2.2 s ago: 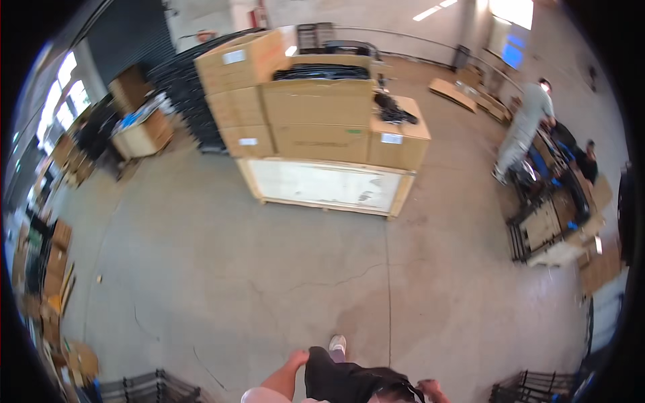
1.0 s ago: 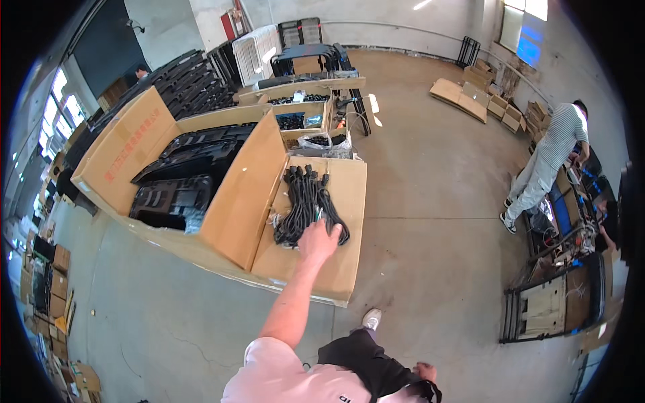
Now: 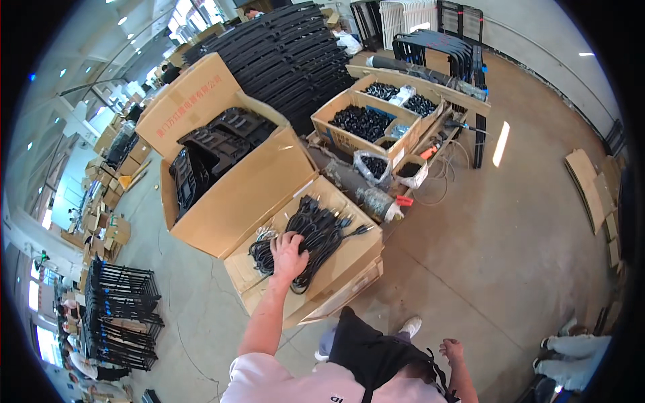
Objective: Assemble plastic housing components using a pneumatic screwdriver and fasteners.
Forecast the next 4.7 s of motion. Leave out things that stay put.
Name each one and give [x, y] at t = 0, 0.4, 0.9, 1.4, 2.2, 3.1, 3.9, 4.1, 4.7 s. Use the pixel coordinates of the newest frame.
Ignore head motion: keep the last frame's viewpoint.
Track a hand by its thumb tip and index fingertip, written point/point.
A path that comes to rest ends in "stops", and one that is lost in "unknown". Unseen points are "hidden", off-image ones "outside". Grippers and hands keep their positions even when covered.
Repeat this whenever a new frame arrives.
black metal tube frame with blue clips: [480, 106] [480, 106] [480, 106] [480, 106] [481, 98] [507, 138] [436, 83] [411, 94] [402, 123]
left hand: [306, 253]/[302, 240] [329, 216]/[325, 208] [485, 171]/[482, 168] [467, 158]/[460, 156] [475, 119]/[468, 120] [530, 103]/[528, 108] [420, 114]/[420, 124] [384, 165]/[387, 174] [361, 201]/[354, 206]
right hand: [445, 341]/[444, 339] [468, 327]/[466, 328] [503, 262]/[500, 265] [505, 144]/[506, 151] [493, 70]/[493, 77] [506, 159]/[501, 162] [512, 76]/[509, 79] [482, 74]/[481, 76] [459, 117]/[457, 118]

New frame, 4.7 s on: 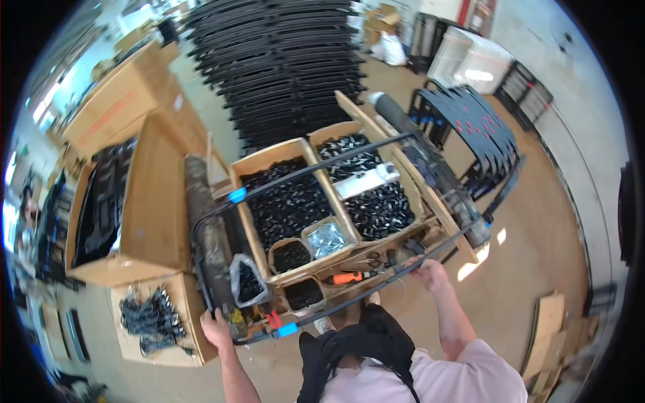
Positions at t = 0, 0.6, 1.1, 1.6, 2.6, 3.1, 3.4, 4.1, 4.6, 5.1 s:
pneumatic screwdriver: [414, 248] [411, 243] [487, 249] [506, 214] [495, 220] [507, 200] [461, 137] [424, 108] stops
left hand: [218, 311]/[212, 309] [286, 252]/[284, 248] [474, 212]/[472, 212] [507, 205]/[504, 210] [495, 201]/[496, 205] [510, 185]/[508, 195] [459, 121]/[462, 132] [422, 94]/[424, 101] stops
right hand: [420, 262]/[419, 258] [404, 256]/[411, 249] [484, 265]/[485, 266] [499, 223]/[501, 228] [482, 219]/[482, 219] [498, 211]/[500, 217] [460, 144]/[465, 154] [426, 115]/[426, 120] [426, 115]/[430, 123] [421, 122]/[422, 127]

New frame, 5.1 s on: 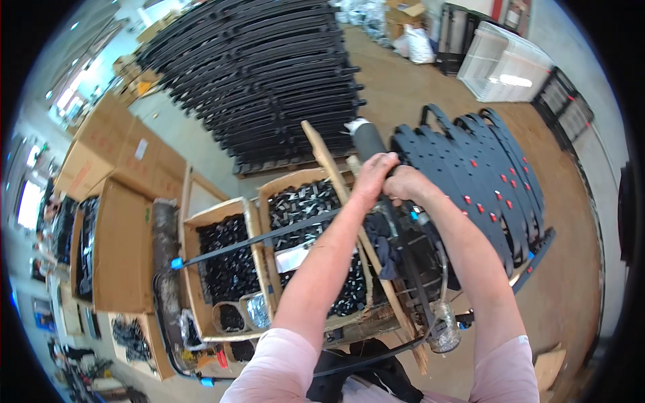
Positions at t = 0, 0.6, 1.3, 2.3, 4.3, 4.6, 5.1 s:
pneumatic screwdriver: [392, 176] [357, 181] [239, 224] [244, 227] [286, 395] [289, 391] [296, 391]
left hand: [393, 154]/[397, 162] [355, 157]/[361, 163] [229, 202]/[241, 208] [235, 209]/[245, 212] [288, 393]/[293, 387] stops
right hand: [387, 189]/[391, 196] [354, 198]/[365, 201] [233, 236]/[251, 239] [242, 241]/[256, 247] outside/[300, 399] [287, 402]/[301, 392] [301, 400]/[309, 386]

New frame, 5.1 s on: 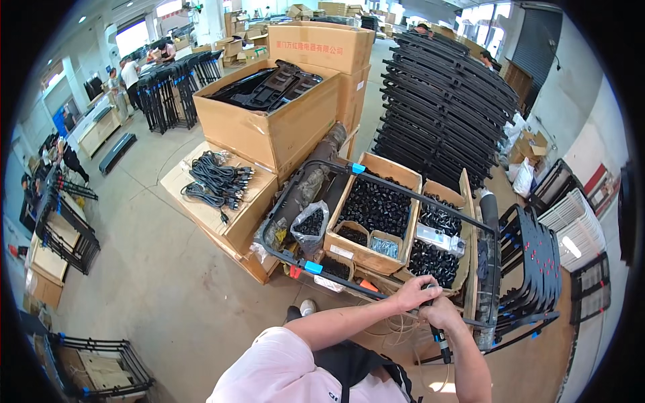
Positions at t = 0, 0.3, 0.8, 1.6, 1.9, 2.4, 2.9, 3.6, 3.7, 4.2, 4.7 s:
pneumatic screwdriver: [428, 300] [436, 291] [367, 240] [341, 204] [342, 204] [342, 201] [341, 201] [339, 204] [340, 207] [348, 205] [348, 204]
left hand: [440, 290]/[437, 292] [448, 284]/[445, 284] [369, 223]/[367, 236] [345, 197]/[338, 208] [347, 195]/[336, 204] [347, 194]/[333, 199] [347, 194]/[332, 198] [343, 201]/[328, 205] [345, 203]/[330, 206] [353, 202]/[338, 203] [354, 201]/[339, 200]
right hand: [421, 315]/[425, 309] [428, 306]/[433, 302] [367, 257]/[377, 235] [338, 218]/[350, 204] [338, 218]/[352, 204] [336, 216]/[352, 196] [336, 216]/[345, 205] [335, 222]/[344, 209] [338, 224]/[349, 209] [349, 225]/[359, 210] [347, 224]/[358, 208]

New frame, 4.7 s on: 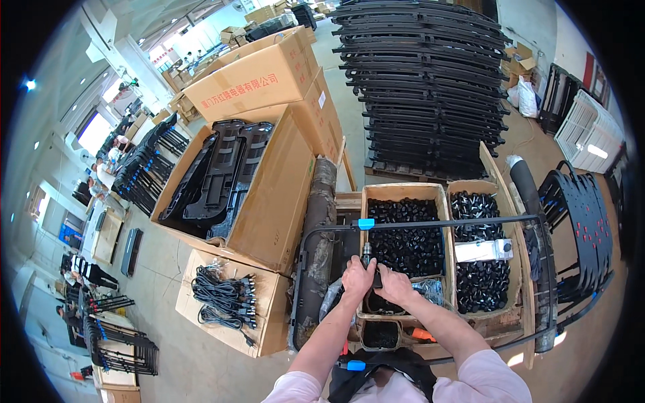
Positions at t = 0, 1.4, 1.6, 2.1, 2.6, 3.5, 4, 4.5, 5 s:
pneumatic screwdriver: [370, 266] [379, 266] [378, 266] [378, 273] [382, 322] [351, 392] [350, 390] [350, 389] [354, 385]
left hand: [375, 260]/[358, 263] [380, 253]/[363, 252] [381, 254]/[364, 252] [382, 261]/[365, 259] [383, 313]/[376, 311] [350, 384]/[351, 384] [350, 383]/[347, 383] [350, 382]/[347, 383] [355, 376]/[351, 375]
right hand: [377, 291]/[383, 266] [379, 285]/[380, 264] [381, 287]/[381, 265] [381, 293]/[382, 273] [388, 348]/[388, 327] outside/[360, 394] outside/[360, 390] outside/[360, 389] outside/[361, 381]

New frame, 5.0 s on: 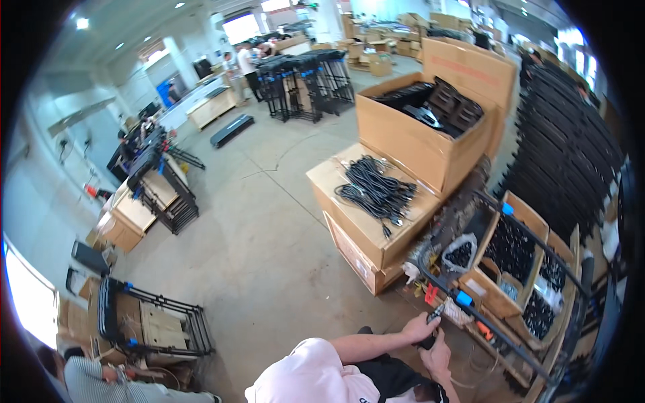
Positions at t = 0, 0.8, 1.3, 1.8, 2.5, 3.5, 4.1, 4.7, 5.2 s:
left hand: [439, 319]/[427, 322] [442, 316]/[430, 319] [436, 322]/[424, 325] [442, 331]/[430, 333] [442, 328]/[431, 333] [445, 327]/[430, 329] [446, 323]/[431, 320] [442, 325]/[428, 324] [436, 335]/[424, 336]
right hand: [418, 347]/[441, 327] [420, 346]/[434, 329] [417, 351]/[429, 338] [422, 359]/[440, 343] [424, 358]/[444, 339] [426, 357]/[448, 334] [427, 352]/[447, 332] [423, 355]/[437, 340] [421, 362]/[433, 346]

